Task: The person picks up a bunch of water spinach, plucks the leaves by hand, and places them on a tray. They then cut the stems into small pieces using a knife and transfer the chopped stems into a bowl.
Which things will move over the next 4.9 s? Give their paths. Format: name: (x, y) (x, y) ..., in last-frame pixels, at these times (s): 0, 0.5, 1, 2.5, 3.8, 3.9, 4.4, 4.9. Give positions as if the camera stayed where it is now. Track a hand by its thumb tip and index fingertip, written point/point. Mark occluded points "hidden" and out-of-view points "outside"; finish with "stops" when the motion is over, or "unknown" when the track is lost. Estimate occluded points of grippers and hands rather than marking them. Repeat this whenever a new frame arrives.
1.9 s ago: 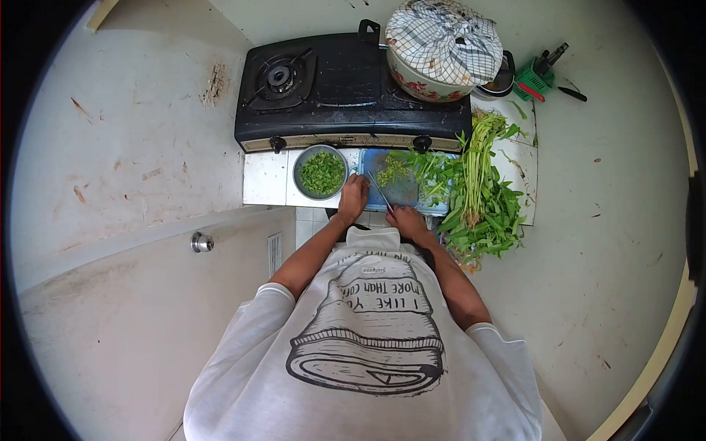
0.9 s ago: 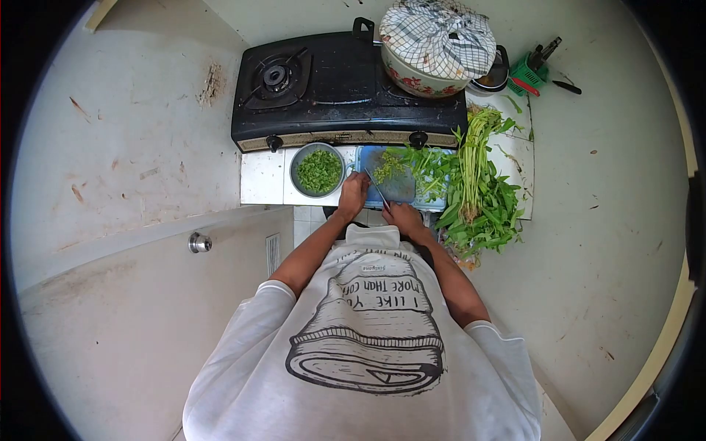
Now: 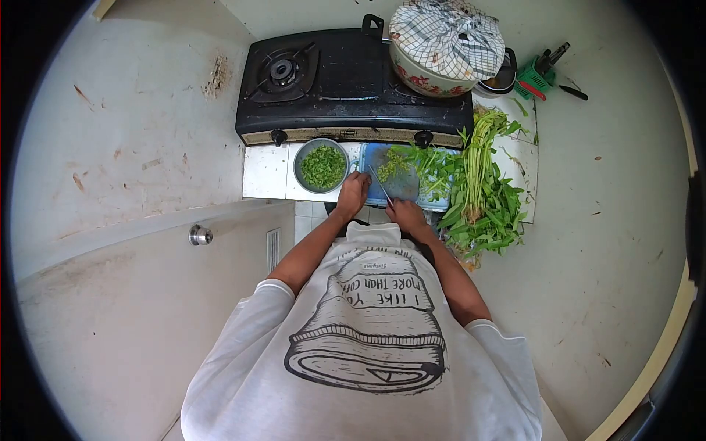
kitchen knife with reddish-brown handle: (385, 193) (381, 195) (380, 194) (383, 197) (407, 191) (410, 192) (435, 216) (436, 240)
left hand: (365, 182)/(368, 181) (365, 184)/(368, 182) (367, 182)/(368, 180) (366, 188)/(367, 184) (376, 178)/(395, 165) (375, 175)/(393, 161) (399, 178)/(410, 171) (432, 195)/(440, 190)
right hand: (387, 209)/(397, 208) (382, 209)/(392, 207) (382, 211)/(391, 209) (389, 214)/(399, 211) (406, 203)/(418, 206) (409, 206)/(420, 210) (432, 229)/(435, 238) (431, 249)/(429, 259)

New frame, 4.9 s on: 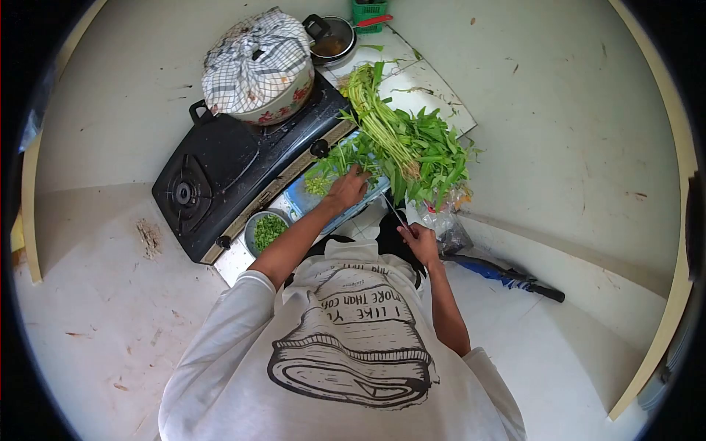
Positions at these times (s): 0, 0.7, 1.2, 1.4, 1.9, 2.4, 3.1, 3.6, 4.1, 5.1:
kitchen knife with reddish-brown handle: (399, 217) (411, 220) (408, 226) (409, 228) (401, 217) (397, 182) (341, 140) (347, 143) (354, 144) (300, 187)
few pale green water spinach stalks: (363, 170) (362, 166) (368, 162) (365, 162) (356, 173) (349, 174) (343, 162) (334, 181) (311, 190) (302, 204)
left hand: (364, 186)/(369, 175) (357, 173)/(360, 166) (366, 168)/(367, 163) (364, 170)/(365, 165) (358, 173)/(359, 177) (348, 174)/(356, 174) (344, 168)/(351, 174) (332, 183)/(336, 186) (312, 189)/(318, 188) (301, 206)/(302, 200)
right hand: (400, 228)/(407, 236) (412, 232)/(418, 238) (409, 237)/(415, 243) (409, 238)/(416, 244) (404, 230)/(411, 235) (399, 194)/(400, 200) (350, 160)/(352, 155) (354, 161)/(356, 158) (357, 162)/(356, 156) (312, 209)/(314, 204)

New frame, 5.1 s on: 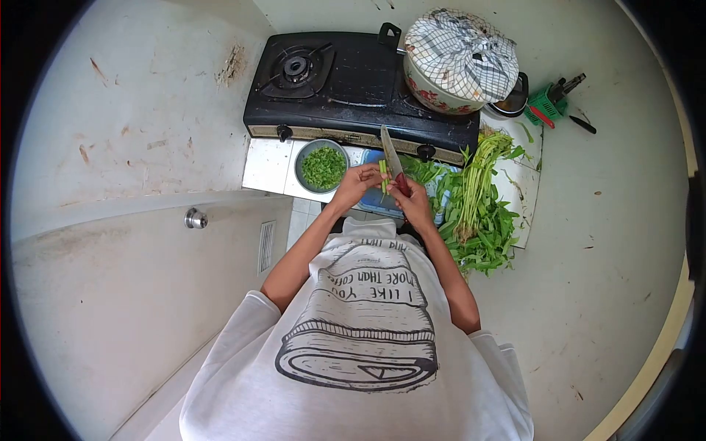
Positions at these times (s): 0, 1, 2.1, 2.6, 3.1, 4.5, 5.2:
kitchen knife with reddish-brown handle: (395, 164) (396, 200) (391, 198) (390, 198) stops
few pale green water spinach stalks: (384, 176) (374, 183) stops
left hand: (384, 177)/(388, 174) (374, 193)/(372, 180) (368, 192)/(372, 184) stops
right hand: (388, 188)/(389, 185) (397, 215)/(404, 215) (394, 211)/(402, 212) (392, 213)/(400, 213) (391, 212)/(400, 213) stops

